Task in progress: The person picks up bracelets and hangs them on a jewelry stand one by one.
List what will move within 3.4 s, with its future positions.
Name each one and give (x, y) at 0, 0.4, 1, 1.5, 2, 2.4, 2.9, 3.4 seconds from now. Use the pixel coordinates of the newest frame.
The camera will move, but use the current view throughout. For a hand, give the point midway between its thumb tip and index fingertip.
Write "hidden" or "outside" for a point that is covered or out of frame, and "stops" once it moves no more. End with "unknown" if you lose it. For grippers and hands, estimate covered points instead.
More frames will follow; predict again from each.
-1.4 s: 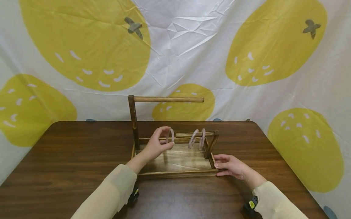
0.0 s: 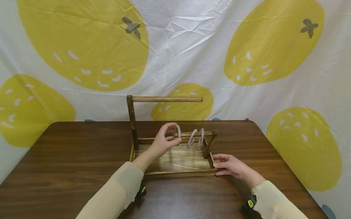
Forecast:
pale pink bangle bracelet: (178, 134) (181, 134) (184, 133) (185, 135) (186, 136) stops
left hand: (181, 130) (183, 129) (186, 129) (187, 131) (188, 132) (188, 132) (183, 131) (176, 131)

